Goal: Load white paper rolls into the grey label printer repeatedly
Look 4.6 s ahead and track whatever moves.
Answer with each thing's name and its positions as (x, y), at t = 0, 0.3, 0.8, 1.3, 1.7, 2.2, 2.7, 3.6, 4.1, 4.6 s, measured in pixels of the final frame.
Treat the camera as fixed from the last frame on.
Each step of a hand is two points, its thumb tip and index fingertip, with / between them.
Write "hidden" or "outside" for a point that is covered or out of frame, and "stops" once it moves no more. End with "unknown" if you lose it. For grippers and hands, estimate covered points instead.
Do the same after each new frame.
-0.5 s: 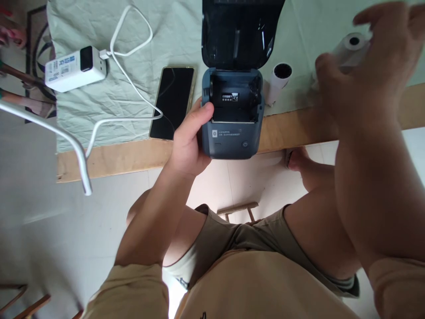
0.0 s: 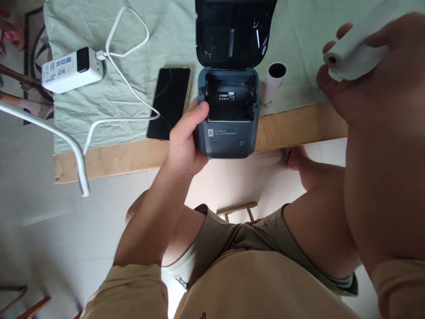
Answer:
grey label printer: (228, 113) (228, 112) (228, 113) (222, 111) (233, 114) (229, 108) (222, 109) (226, 110) (225, 109) (221, 106)
white paper roll with narrow core: (351, 40) (359, 31) (240, 91) (221, 103) (234, 111) stops
left hand: (204, 100)/(223, 99) (207, 98)/(221, 102) (211, 102)/(221, 91) (209, 105)/(216, 107) (223, 131)/(215, 80) (222, 134)/(203, 74) unknown

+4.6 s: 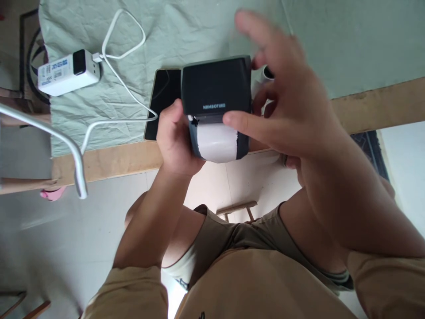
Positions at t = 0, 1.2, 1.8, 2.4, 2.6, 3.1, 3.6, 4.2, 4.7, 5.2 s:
grey label printer: (217, 108) (228, 116) (230, 117) (229, 115) (227, 115) (227, 116) (225, 114) (230, 116) (221, 113) (228, 117)
white label roll with wide black core: (266, 76) (266, 76) (266, 76) (269, 69) (281, 61) (238, 88) (227, 108) (230, 110) stops
white paper roll with narrow core: (217, 141) hidden (318, 59) (323, 58) stops
left hand: (173, 91)/(206, 101) (193, 96)/(215, 96) (201, 96)/(222, 91) (199, 93)/(221, 94) (193, 94)/(217, 97) (202, 96)/(220, 87) (198, 92)/(217, 92) (225, 133)/(209, 79) (192, 106)/(208, 88) (216, 113)/(220, 98)

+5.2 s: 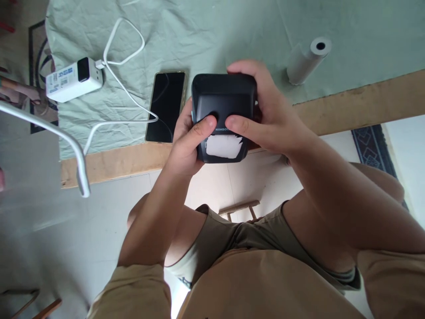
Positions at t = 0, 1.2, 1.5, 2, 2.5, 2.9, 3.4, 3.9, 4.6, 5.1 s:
white label roll with wide black core: (224, 146) (224, 146) (224, 146) (224, 146) (230, 109) (234, 103) (283, 63) (264, 87) stops
white paper roll with narrow core: (309, 60) (309, 60) (309, 60) (309, 60) (309, 60) (309, 60) (309, 60) (309, 60) (316, 46) (269, 47)
left hand: (211, 113)/(215, 98) (193, 112)/(198, 116) (183, 99)/(210, 102) (184, 93)/(218, 95) (203, 98)/(221, 99) (200, 100)/(217, 99) (188, 93)/(212, 96) (190, 92)/(212, 96) (190, 94)/(213, 99) (193, 91)/(216, 96)
right hand: (226, 124)/(226, 76) (229, 128)/(228, 68) (231, 106)/(238, 49) (226, 117)/(232, 68) (238, 96)/(236, 93) (244, 109)/(239, 82) (267, 85)/(272, 71) (296, 74)/(308, 20) (317, 62)/(324, 16) (268, 99)/(257, 42)

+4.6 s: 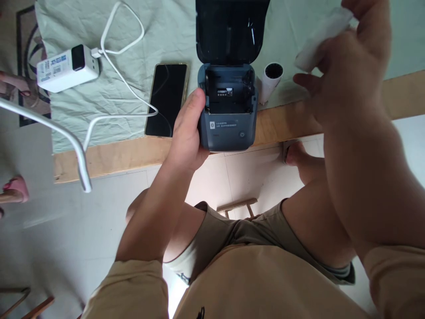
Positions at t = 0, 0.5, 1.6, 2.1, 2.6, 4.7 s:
white paper roll with narrow core: (323, 40) (280, 36) (234, 94) (220, 105) (231, 107) (231, 107)
left hand: (194, 85)/(218, 91) (197, 82)/(221, 88) (208, 88)/(222, 87) (211, 99)/(213, 89) (223, 121)/(214, 73) (207, 100)/(216, 107)
right hand: (322, 58)/(332, 10) (274, 92)/(267, 31) (250, 93)/(238, 70) (228, 126)/(225, 132) (263, 52)/(267, 8) unknown

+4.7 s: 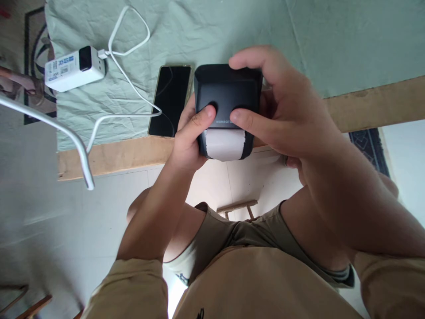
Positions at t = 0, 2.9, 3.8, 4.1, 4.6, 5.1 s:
left hand: (210, 102)/(220, 108) (213, 102)/(222, 98) (213, 100)/(220, 103) (213, 101)/(221, 102) (214, 99)/(223, 97) (212, 100)/(220, 93)

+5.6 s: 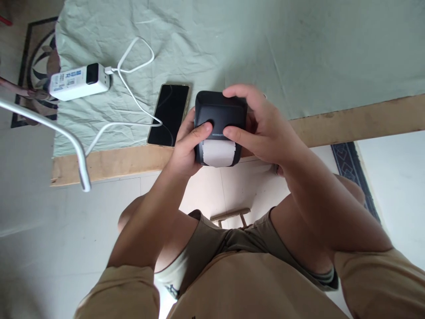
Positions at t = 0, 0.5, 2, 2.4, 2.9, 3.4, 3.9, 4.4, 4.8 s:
white paper roll with narrow core: (219, 152) (219, 152) (219, 152) (219, 152) (227, 124) (239, 105) (307, 75) (289, 92) (289, 92)
left hand: (208, 118)/(214, 112) (207, 121)/(213, 109) (194, 109)/(208, 118) (190, 105)/(213, 110) (211, 114)/(223, 108) (207, 112)/(220, 111) (208, 112)/(220, 114) (206, 110)/(219, 110) (201, 109)/(215, 111)
right hand: (224, 131)/(220, 99) (224, 138)/(220, 101) (230, 140)/(220, 94) (229, 124)/(231, 83) (233, 117)/(230, 113) (252, 114)/(247, 83) (290, 88)/(299, 80) (285, 100)/(297, 67) (248, 114)/(239, 96)

